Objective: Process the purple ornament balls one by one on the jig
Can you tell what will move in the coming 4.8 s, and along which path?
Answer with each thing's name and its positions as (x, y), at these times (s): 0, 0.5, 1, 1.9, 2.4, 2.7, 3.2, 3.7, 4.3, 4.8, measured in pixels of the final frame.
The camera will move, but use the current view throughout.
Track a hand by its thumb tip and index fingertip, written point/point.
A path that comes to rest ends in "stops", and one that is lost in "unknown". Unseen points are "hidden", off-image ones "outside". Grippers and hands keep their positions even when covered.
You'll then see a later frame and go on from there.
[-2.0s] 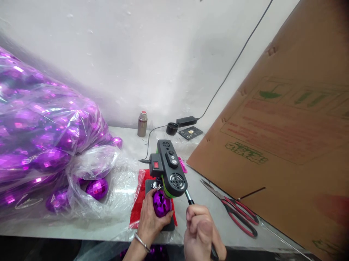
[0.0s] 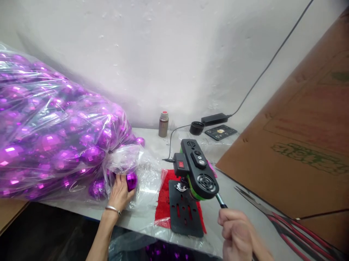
purple faceted ornament ball: (129, 181) (160, 195) (176, 203) (190, 208) stops
drill press lever with black grip: (239, 233) (248, 233) (248, 234) (254, 234) (241, 235) (240, 235) (240, 235) (240, 238) (237, 237) (247, 233)
left hand: (133, 188)/(127, 172) (153, 187)/(159, 190) (178, 203)/(168, 190) (193, 217)/(181, 194) (193, 219)/(180, 193) (192, 220)/(180, 194) (192, 220)/(181, 193) (193, 218)/(181, 192) stops
right hand: (233, 222)/(225, 244) (237, 209)/(233, 239) (236, 213)/(229, 237) (239, 210)/(233, 234) (240, 225)/(225, 246) (240, 226)/(226, 248) (237, 228)/(224, 248) (237, 228)/(225, 246) (233, 230)/(221, 246) (231, 215)/(223, 238)

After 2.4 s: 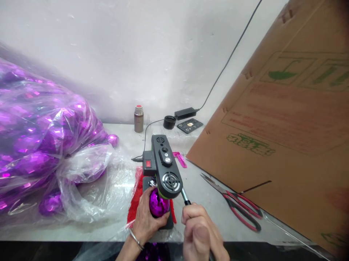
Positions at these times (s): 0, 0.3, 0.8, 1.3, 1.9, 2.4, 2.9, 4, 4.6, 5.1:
purple faceted ornament ball: (94, 168) (94, 168) (94, 168) (94, 168) (94, 168) (94, 168) (94, 168) (133, 200) (151, 204) (158, 207)
right hand: (198, 220)/(186, 242) (198, 221)/(186, 242) (195, 222)/(185, 243) (195, 223)/(186, 240) (193, 223)/(183, 240) (191, 210)/(184, 234) (192, 212)/(185, 237) (194, 212)/(188, 240) (193, 206)/(193, 238) (194, 206)/(194, 241)

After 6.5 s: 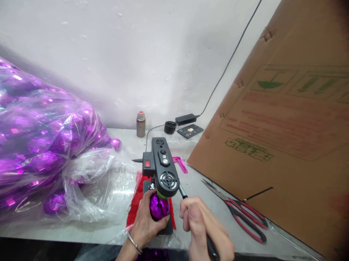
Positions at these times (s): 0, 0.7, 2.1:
drill press lever with black grip: (200, 225) (193, 224) (192, 230)
right hand: (192, 204)/(182, 229) (194, 219)/(182, 243) (193, 220)/(182, 243)

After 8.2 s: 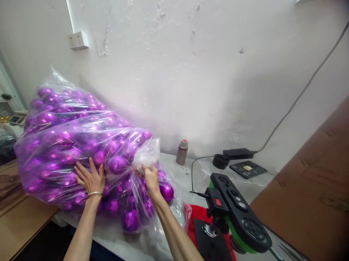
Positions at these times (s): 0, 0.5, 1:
large clear plastic bag of purple balls: (85, 149) (92, 152) (100, 156)
left hand: (102, 163)/(89, 158) (119, 168)/(117, 160) (127, 213)/(119, 197)
right hand: (140, 161)/(135, 166) (135, 175)/(130, 174) (144, 227)/(141, 204)

